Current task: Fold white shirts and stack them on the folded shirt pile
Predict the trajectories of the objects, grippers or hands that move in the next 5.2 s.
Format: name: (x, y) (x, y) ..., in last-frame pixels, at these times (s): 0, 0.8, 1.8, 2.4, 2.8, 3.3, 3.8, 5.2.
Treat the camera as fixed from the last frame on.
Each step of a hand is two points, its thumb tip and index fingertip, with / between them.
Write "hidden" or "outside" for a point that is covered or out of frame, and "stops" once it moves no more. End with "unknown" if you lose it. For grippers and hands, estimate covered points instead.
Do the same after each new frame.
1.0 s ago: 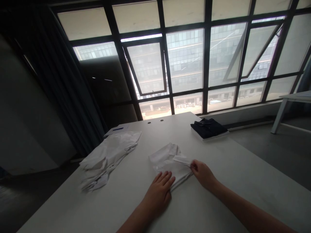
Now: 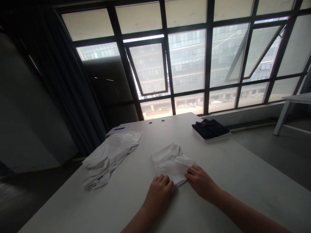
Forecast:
left hand: (169, 189)/(171, 188) (168, 191)/(171, 191) (169, 196)/(172, 191) (171, 191)/(168, 192) (174, 188)/(170, 185) (175, 188)/(175, 188) (173, 185)/(174, 186) (175, 199)/(179, 182)
right hand: (189, 179)/(186, 180) (192, 174)/(189, 177) (194, 175)/(189, 177) (200, 170)/(195, 172) (191, 184)/(188, 186) (196, 181)/(194, 182) (192, 185)/(188, 182) (193, 184)/(188, 183)

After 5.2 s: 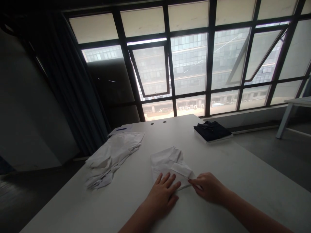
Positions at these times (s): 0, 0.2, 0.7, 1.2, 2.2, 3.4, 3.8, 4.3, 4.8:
folded white collared shirt: (171, 168) (170, 168) (170, 168) (171, 168) (165, 173) (168, 176) (188, 190) (188, 191) (176, 177)
left hand: (177, 200)/(182, 183) (183, 202)/(184, 180) (186, 203)/(188, 181) unknown
right hand: (195, 186)/(190, 185) (191, 182)/(195, 184) (190, 175)/(192, 178) (193, 174)/(192, 172) (195, 177)/(187, 171) (198, 170)/(193, 164) (199, 169)/(194, 170) (197, 179)/(191, 175) (197, 183)/(189, 177)

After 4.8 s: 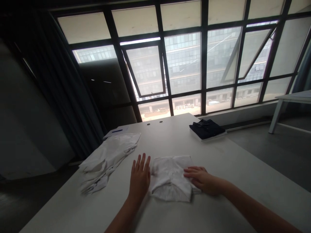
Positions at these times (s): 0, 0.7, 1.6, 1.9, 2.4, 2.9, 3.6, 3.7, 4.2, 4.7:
folded white collared shirt: (171, 177) (171, 169) (170, 169) (170, 170) (171, 171) (175, 174) (180, 177) (180, 175) (179, 180) (180, 183)
left hand: (148, 169)/(152, 158) (175, 189)/(174, 187) (173, 185)/(171, 192) (176, 192)/(173, 193) (172, 193)/(170, 191) (172, 186)/(171, 183) (175, 191)/(173, 191) (175, 194)/(174, 190) (170, 196)/(171, 185) (167, 195)/(167, 175)
right hand: (191, 182)/(183, 176) (184, 180)/(179, 175) (189, 202)/(177, 193) (189, 207)/(181, 204) (186, 181)/(182, 170) (182, 188)/(187, 182) (180, 185)/(171, 173) (179, 186)/(169, 176) (176, 181)/(168, 181) (175, 178)/(172, 178)

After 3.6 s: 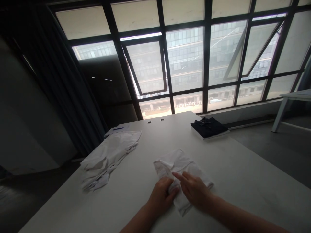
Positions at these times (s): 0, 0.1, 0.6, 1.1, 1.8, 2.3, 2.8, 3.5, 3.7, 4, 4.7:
folded white collared shirt: (182, 176) (182, 174) (181, 179) (182, 181) (179, 176) (180, 178) (177, 176) (176, 183) stops
left hand: (177, 189)/(175, 190) (177, 193)/(176, 189) (172, 195)/(173, 184) (169, 193)/(169, 174) (170, 193)/(168, 177) (168, 186)/(166, 183) (168, 186)/(159, 188) (158, 166)/(154, 164) (157, 167)/(155, 168) (157, 166)/(154, 164) (154, 170)/(157, 164)
right hand: (182, 184)/(173, 172) (182, 184)/(171, 175) (178, 180)/(170, 180) (177, 176)/(174, 176) (171, 199)/(176, 195) (168, 215)/(168, 218) (173, 212)/(176, 201) (160, 175)/(160, 171) (160, 173)/(161, 165) (159, 180)/(161, 168) (160, 187)/(159, 172)

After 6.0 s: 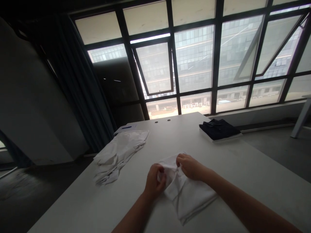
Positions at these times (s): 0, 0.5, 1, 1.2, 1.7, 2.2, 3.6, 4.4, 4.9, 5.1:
folded white collared shirt: (186, 186) (188, 183) (182, 174) (180, 172) (175, 167) (173, 160) (171, 160) (195, 158) (220, 122) (215, 107)
left hand: (164, 175)/(163, 172) (177, 199)/(178, 182) (161, 181)/(166, 169) (163, 177)/(165, 167) (175, 188)/(184, 180) (176, 193)/(182, 178) (168, 175)/(170, 173) (165, 177)/(166, 170) (171, 179)/(174, 181) (171, 177)/(173, 180)
right hand: (185, 168)/(178, 168) (191, 164)/(186, 164) (193, 159)/(187, 153) (195, 155)/(190, 147) (189, 158)/(186, 155) (179, 177)/(177, 162) (182, 166)/(175, 164) (201, 146)/(202, 146) (219, 111)/(222, 112) (218, 110)/(219, 107)

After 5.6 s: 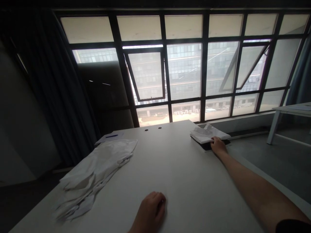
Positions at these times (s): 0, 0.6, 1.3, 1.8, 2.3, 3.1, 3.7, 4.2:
loose white shirt: (100, 164) (100, 164) (101, 163) (97, 169) (126, 185) (139, 194) (155, 177) (155, 179)
left hand: (162, 204)/(165, 207) (161, 208)/(167, 207) (85, 184)/(77, 180) (60, 187)/(61, 184) (165, 217)/(171, 212) (146, 191)/(147, 190) (157, 198)/(152, 181) (157, 198)/(155, 184)
right hand: (211, 142)/(211, 139) (192, 166)/(190, 154) (177, 195)/(174, 184) (177, 195)/(174, 184) (182, 179)/(179, 177) (172, 204)/(174, 203) (194, 171)/(190, 159) (183, 181)/(181, 174)

